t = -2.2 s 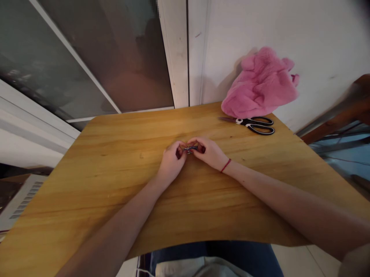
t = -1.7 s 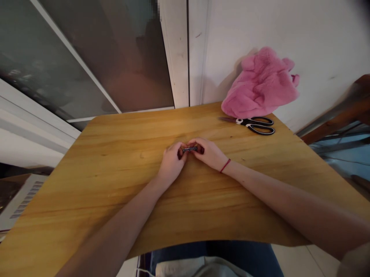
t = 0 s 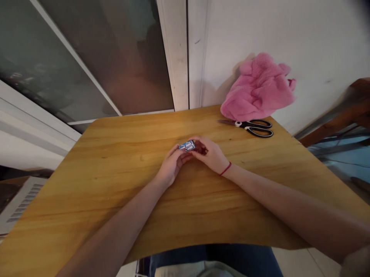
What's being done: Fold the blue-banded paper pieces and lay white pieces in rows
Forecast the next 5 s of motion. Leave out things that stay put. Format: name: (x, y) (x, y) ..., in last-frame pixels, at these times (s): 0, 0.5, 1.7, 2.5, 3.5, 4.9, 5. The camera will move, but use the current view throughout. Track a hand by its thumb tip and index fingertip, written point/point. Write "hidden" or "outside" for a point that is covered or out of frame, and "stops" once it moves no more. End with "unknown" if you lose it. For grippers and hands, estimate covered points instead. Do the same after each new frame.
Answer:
left hand: (186, 149)/(187, 147) (186, 152)/(192, 151) (184, 150)/(187, 141) (184, 149)/(185, 139) (185, 150)/(189, 141) (188, 150)/(192, 141) (188, 150)/(192, 141)
right hand: (190, 152)/(188, 142) (189, 153)/(187, 144) (195, 143)/(196, 134) (196, 143)/(195, 135) (190, 150)/(188, 141) (197, 138)/(190, 138) (196, 138)/(191, 137)

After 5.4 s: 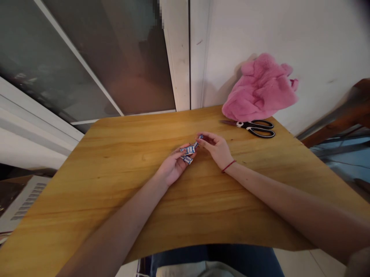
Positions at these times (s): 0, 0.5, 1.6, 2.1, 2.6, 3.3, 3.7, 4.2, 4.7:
left hand: (187, 150)/(189, 143) (186, 147)/(193, 145) (183, 146)/(185, 139) (182, 147)/(184, 138) (183, 147)/(184, 137) (184, 148)/(185, 139) (181, 148)/(184, 141) (186, 149)/(187, 144) (188, 150)/(194, 144)
right hand: (197, 140)/(197, 135) (191, 150)/(190, 144) (187, 157)/(188, 152) (188, 155)/(189, 150) (188, 155)/(190, 150) (188, 156)/(190, 150) (193, 149)/(194, 144) (189, 153)/(189, 143) (187, 157)/(188, 147)

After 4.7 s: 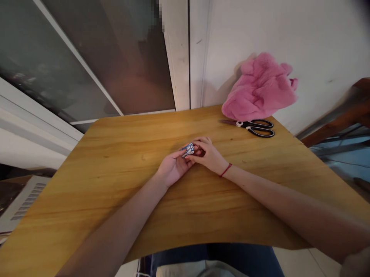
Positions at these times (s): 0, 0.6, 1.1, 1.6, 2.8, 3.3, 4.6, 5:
right hand: (187, 157)/(188, 147) (185, 160)/(185, 150) stops

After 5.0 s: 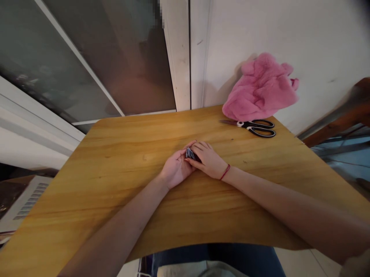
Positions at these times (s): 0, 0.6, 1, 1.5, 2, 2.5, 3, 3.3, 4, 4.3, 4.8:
stack of blue-banded paper pieces: (190, 153) (191, 150) (186, 146) (189, 150) (188, 153) (187, 153) (187, 154) (187, 153) (192, 153) (193, 154) (190, 152)
left hand: (188, 149)/(196, 138) (191, 153)/(193, 142) (186, 149)/(190, 139) (189, 153)/(196, 143) (191, 157)/(194, 145) (188, 158)/(191, 149) (187, 157)/(189, 149) (187, 157)/(189, 149) (188, 151)/(189, 150) stops
right hand: (186, 160)/(186, 152) (188, 157)/(187, 151) (191, 150)/(189, 146) (195, 150)/(192, 149) (193, 154)/(190, 149) stops

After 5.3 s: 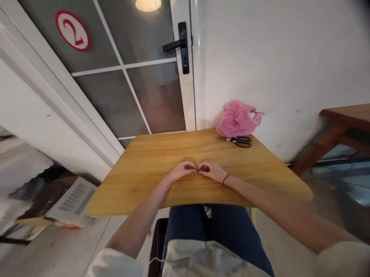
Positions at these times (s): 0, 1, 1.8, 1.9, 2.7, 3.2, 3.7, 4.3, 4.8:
right hand: (199, 172)/(198, 171) (199, 171)/(199, 168) (202, 167)/(198, 166) (202, 166)/(197, 166) (202, 169)/(199, 169) (201, 169)/(202, 169) (202, 169)/(201, 170) (203, 168)/(201, 169) (204, 161)/(204, 163)

